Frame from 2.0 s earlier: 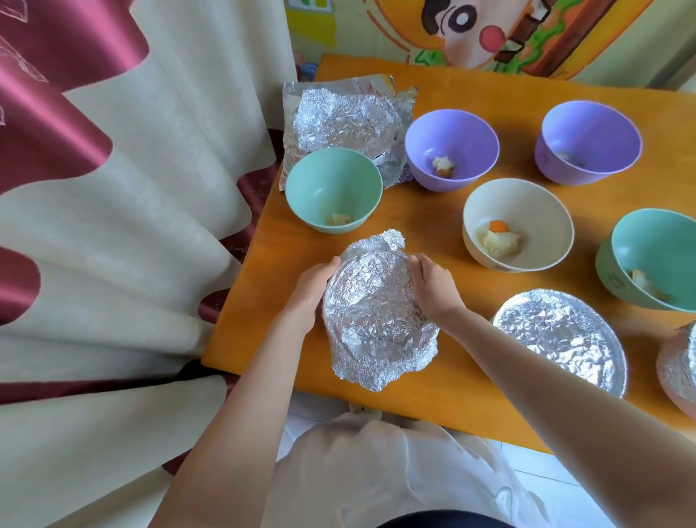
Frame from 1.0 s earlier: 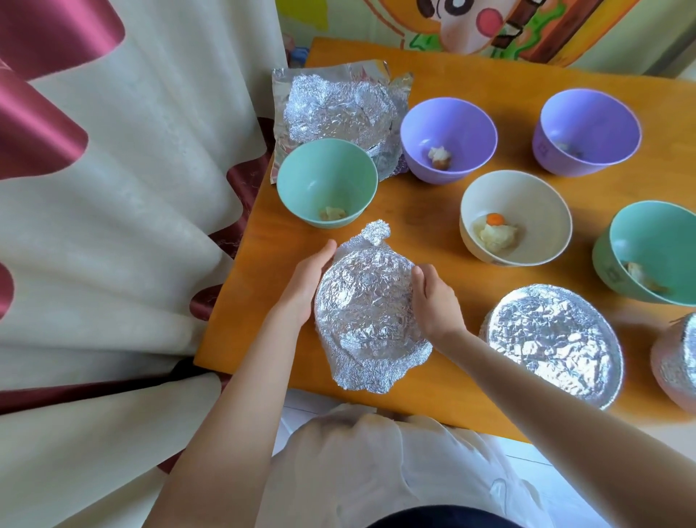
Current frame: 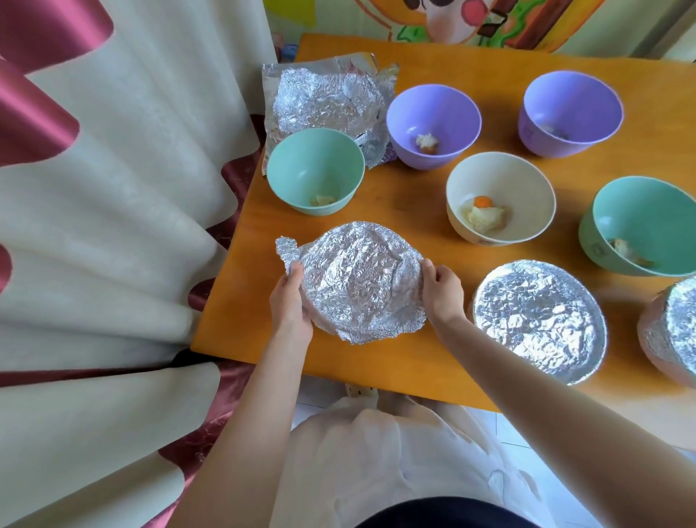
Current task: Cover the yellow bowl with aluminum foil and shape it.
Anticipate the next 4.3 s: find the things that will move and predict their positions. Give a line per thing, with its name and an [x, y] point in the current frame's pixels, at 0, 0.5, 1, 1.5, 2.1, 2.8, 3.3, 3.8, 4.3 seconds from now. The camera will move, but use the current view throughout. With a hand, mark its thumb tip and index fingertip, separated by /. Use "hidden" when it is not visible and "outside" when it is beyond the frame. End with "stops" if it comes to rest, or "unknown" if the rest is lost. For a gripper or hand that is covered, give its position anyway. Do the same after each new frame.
left hand: [302, 260]/[308, 268] [305, 263]/[318, 272] [310, 263]/[319, 274] [291, 287]/[318, 297] [268, 289]/[273, 284] [351, 252]/[338, 217] [329, 242]/[346, 215] [329, 247]/[345, 228] [318, 248]/[312, 228]
right hand: [428, 258]/[428, 284] [422, 263]/[401, 280] [420, 263]/[401, 279] [424, 275]/[412, 301] [429, 265]/[438, 255] [367, 259]/[374, 223] [386, 234]/[374, 219] [388, 234]/[381, 237] [394, 221]/[393, 207]

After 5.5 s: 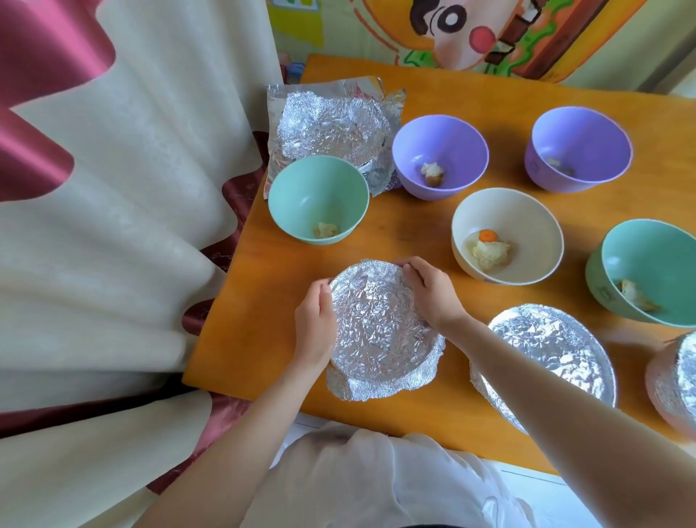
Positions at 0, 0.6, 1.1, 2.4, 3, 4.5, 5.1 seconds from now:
bowl covered with aluminum foil: [381, 322] [383, 328] [372, 327] [388, 332] [387, 340] [372, 349] [367, 367]
left hand: [324, 283]/[337, 276] [353, 270]/[361, 265] [315, 291]/[320, 278] [347, 285]/[357, 264] [331, 303]/[348, 281] [332, 299]/[344, 285] [332, 305]/[348, 294]
right hand: [406, 264]/[394, 265] [382, 266]/[381, 269] [392, 260]/[386, 248] [422, 290]/[413, 279] [412, 288]/[405, 287] [400, 294]/[381, 284] [382, 301]/[363, 300]

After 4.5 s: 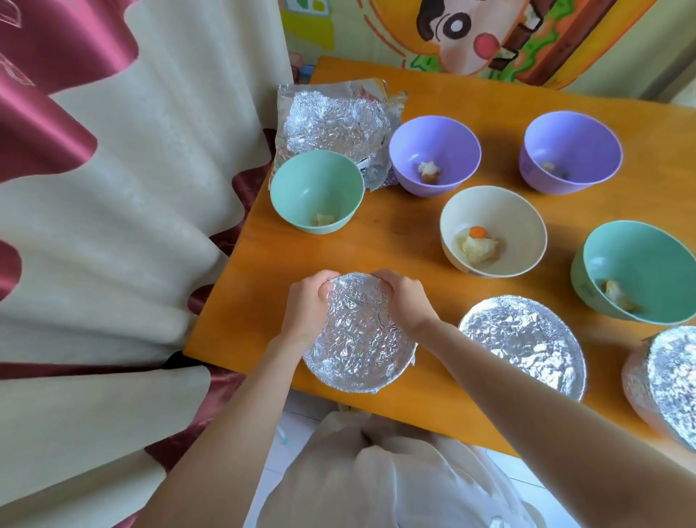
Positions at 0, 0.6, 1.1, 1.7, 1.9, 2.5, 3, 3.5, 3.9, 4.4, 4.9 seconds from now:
bowl covered with aluminum foil: [359, 332] [352, 347] [326, 352] [335, 345] [347, 340] [359, 345] [359, 340] [358, 340] stops
left hand: [324, 282]/[336, 271] [323, 288]/[338, 278] [314, 290]/[330, 280] [320, 283]/[335, 280] [325, 283]/[339, 278] [332, 288]/[345, 281] [325, 286]/[341, 277] [344, 278]/[358, 274] [342, 283]/[352, 286] [339, 285]/[349, 284] [335, 284]/[344, 283]
right hand: [388, 281]/[371, 272] [369, 286]/[352, 285] [346, 289]/[333, 279] [356, 282]/[348, 277] [363, 277]/[357, 278] [370, 282]/[358, 283] [377, 279]/[369, 284] [378, 281]/[369, 282] [368, 276]/[356, 284] [386, 282]/[378, 306] [384, 283]/[383, 315]

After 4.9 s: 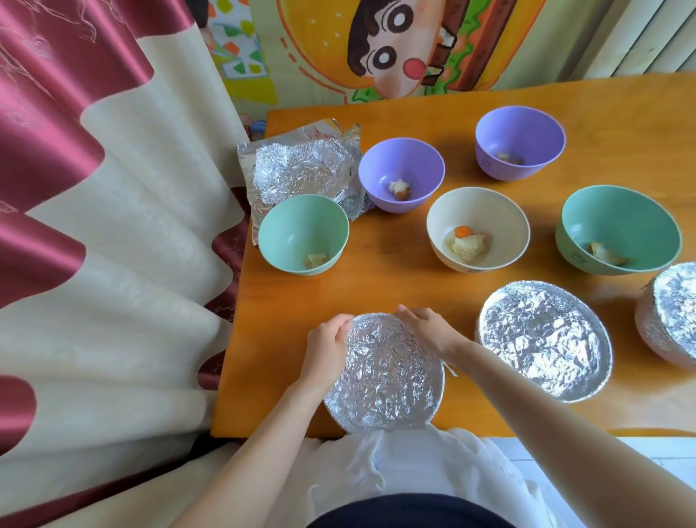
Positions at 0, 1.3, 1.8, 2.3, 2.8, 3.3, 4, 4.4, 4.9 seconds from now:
bowl covered with aluminum foil: [384, 372] [377, 375] [378, 375] [378, 375] [373, 370] [366, 366] [368, 372] stops
left hand: [348, 319]/[355, 316] [347, 316]/[356, 310] [345, 318]/[357, 313] [343, 317]/[353, 312] [332, 317]/[345, 310] [341, 305]/[351, 296] [342, 311]/[354, 307] [340, 312]/[351, 308] [334, 315]/[343, 310]
right hand: [395, 304]/[402, 335] [375, 308]/[387, 324] [367, 307]/[373, 329] [364, 296]/[376, 328] [381, 295]/[373, 316] [380, 303]/[380, 319] [366, 300]/[381, 312] [358, 288]/[364, 320] [362, 293]/[384, 332]

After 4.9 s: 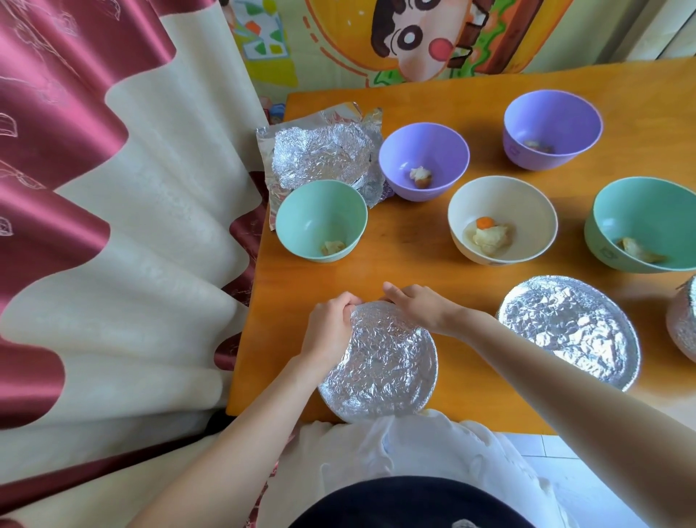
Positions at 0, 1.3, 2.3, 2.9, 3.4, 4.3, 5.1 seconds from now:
bowl covered with aluminum foil: [377, 361] [378, 343] [388, 367] [394, 365] [389, 365] [385, 369] [385, 356]
left hand: [349, 302]/[359, 298] [323, 300]/[331, 292] [354, 310]/[364, 309] [362, 310]/[373, 313] [354, 311]/[367, 307] [348, 315]/[358, 308] [332, 312]/[336, 295]
right hand: [378, 281]/[400, 322] [385, 279]/[383, 287] [380, 285]/[390, 318] [375, 273]/[374, 313] [391, 275]/[376, 314] [387, 286]/[377, 316] [385, 288]/[378, 292]

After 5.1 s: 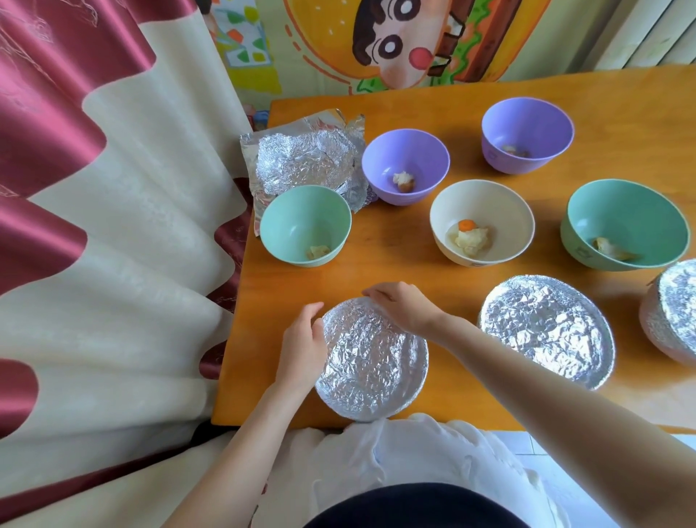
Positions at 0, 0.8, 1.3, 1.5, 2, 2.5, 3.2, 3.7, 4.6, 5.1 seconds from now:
bowl covered with aluminum foil: [371, 359] [374, 370] [378, 369] [378, 370] [374, 371] [369, 367] [368, 369] [375, 373] [382, 366] [384, 373]
left hand: [317, 316]/[322, 300] [354, 311]/[357, 313] [357, 308]/[362, 309] [358, 311]/[363, 311] [349, 313]/[355, 315] [338, 308]/[343, 314] [339, 308]/[351, 303] [346, 313]/[359, 309] [355, 305]/[370, 302] [358, 313]/[373, 309]
right hand: [370, 291]/[363, 295] [384, 302]/[377, 314] [372, 289]/[367, 315] [372, 287]/[368, 313] [383, 284]/[369, 318] [380, 299]/[373, 315] [386, 304]/[374, 310] [374, 300]/[384, 328] [372, 273]/[364, 316] [377, 280]/[373, 324]

